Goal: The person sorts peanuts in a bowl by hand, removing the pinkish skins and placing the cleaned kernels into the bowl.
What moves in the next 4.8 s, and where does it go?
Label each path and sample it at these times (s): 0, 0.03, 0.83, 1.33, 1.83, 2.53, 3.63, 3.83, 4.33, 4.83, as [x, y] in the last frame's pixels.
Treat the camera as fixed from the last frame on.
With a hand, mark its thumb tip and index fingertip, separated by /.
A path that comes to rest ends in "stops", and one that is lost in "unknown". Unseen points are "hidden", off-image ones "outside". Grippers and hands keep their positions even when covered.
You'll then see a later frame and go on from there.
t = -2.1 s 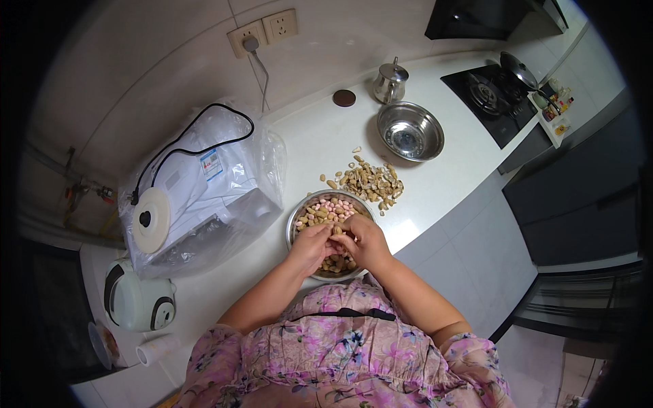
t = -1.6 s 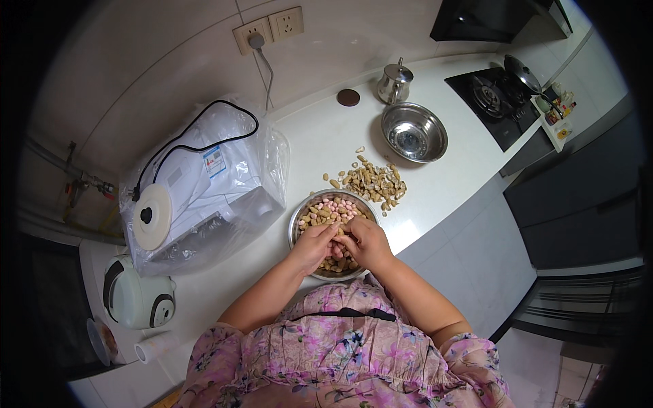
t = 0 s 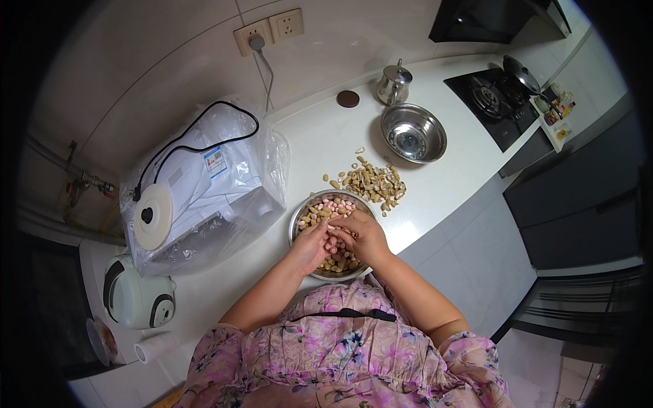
peanut in shell: [331, 226] [331, 227] [334, 227] [330, 230] [331, 230] [330, 228] [379, 200] hidden hidden hidden
left hand: [323, 219]/[338, 219] [324, 219]/[338, 221] [322, 219]/[331, 227] [327, 220]/[336, 227] [326, 220]/[335, 225] [325, 220]/[331, 226] [313, 220]/[320, 216] [311, 222]/[316, 217] [308, 230]/[313, 223] [324, 234]/[330, 231]
right hand: [338, 232]/[336, 223] [338, 232]/[336, 223] [342, 230]/[340, 222] [338, 239]/[336, 229] [337, 237]/[337, 227] [338, 236]/[339, 229] [375, 199]/[377, 198] [389, 186]/[390, 183] [363, 232]/[363, 226] [355, 234]/[356, 228]

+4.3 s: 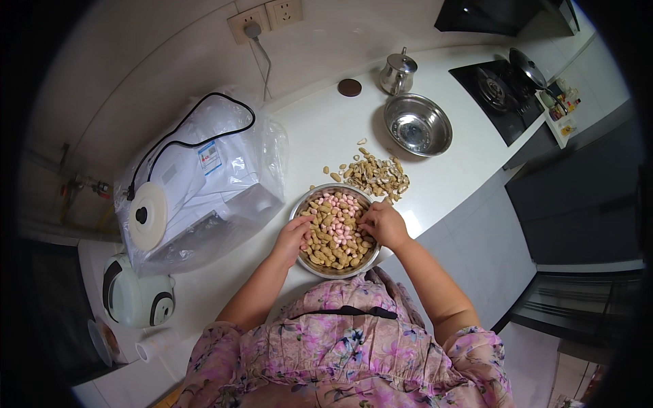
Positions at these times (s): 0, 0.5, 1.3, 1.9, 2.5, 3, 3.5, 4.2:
peanut in shell: hidden [354, 226] [358, 217] [351, 219] [345, 209] [340, 203] [336, 209] [337, 212]
left hand: [308, 225]/[313, 218] [324, 229]/[331, 226] [330, 227]/[339, 226] [339, 220]/[346, 223] [344, 219]/[344, 218] [334, 203]/[343, 212] [323, 203]/[333, 215] [329, 213]/[336, 220]
right hand: [365, 227]/[365, 222] [357, 230]/[358, 223] [358, 219]/[358, 214] [351, 223]/[351, 215] [347, 215]/[343, 209] [347, 205]/[341, 197] [344, 214]/[344, 206] [339, 217]/[337, 212]

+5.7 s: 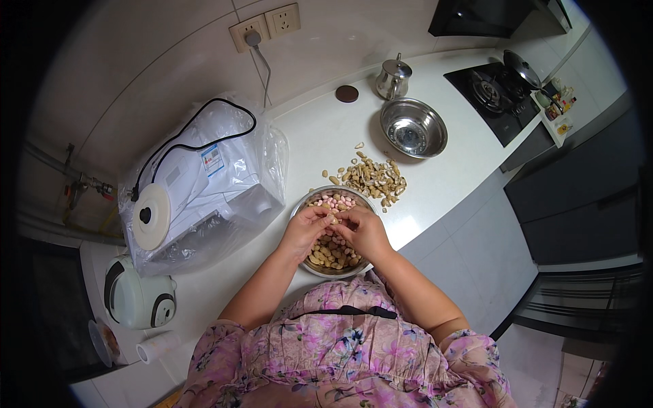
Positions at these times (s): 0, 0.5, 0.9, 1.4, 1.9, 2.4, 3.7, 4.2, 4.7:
peanut in shell: [334, 220] [336, 219] [341, 214] [339, 223] [346, 213] [337, 217] hidden hidden hidden
peanut in shell: hidden hidden hidden hidden hidden hidden hidden [328, 217] [341, 215]
left hand: [327, 217]/[330, 212] [328, 215]/[335, 213] [319, 209]/[325, 207] [333, 222]/[339, 227] [330, 222]/[335, 220] [314, 204]/[335, 204] [301, 212]/[307, 207] [325, 220]/[326, 217] [333, 216]/[339, 216]
right hand: [335, 227]/[340, 217] [338, 222]/[340, 218] [345, 215]/[338, 215] [340, 228]/[342, 221] [350, 216]/[347, 212] [343, 217]/[343, 215] [334, 225]/[331, 219] [335, 223]/[330, 214] [343, 220]/[343, 209]

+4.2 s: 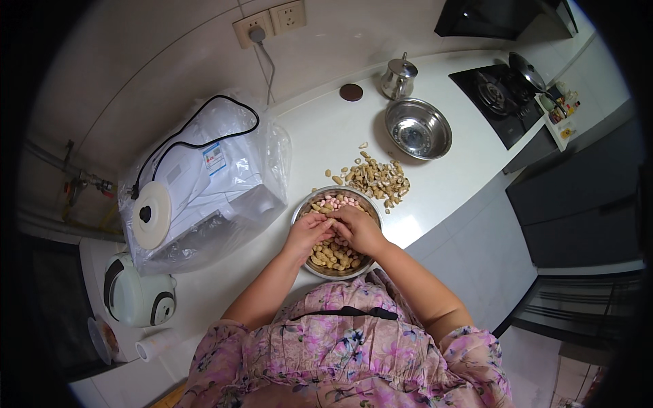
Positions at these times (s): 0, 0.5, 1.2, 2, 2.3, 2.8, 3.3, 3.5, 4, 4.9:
peanut in shell: [331, 218] [344, 217] [352, 228] [341, 226] [343, 223] [344, 225] [342, 224] [342, 221] [341, 220] [332, 219]
left hand: [327, 220]/[329, 218] [336, 217]/[342, 217] [348, 223]/[352, 234] [335, 219]/[345, 227] [339, 219]/[347, 228] [337, 216]/[347, 234] [336, 218]/[345, 236] [333, 215]/[342, 235] [340, 218]/[341, 225] [327, 209]/[340, 222]
right hand: [338, 224]/[333, 215] [346, 222]/[346, 210] [353, 226]/[355, 219] [341, 234]/[344, 222] [341, 234]/[345, 224] [342, 233]/[345, 226] [344, 231]/[346, 229] [346, 226]/[344, 225] [349, 222]/[344, 215] [347, 226]/[342, 216]

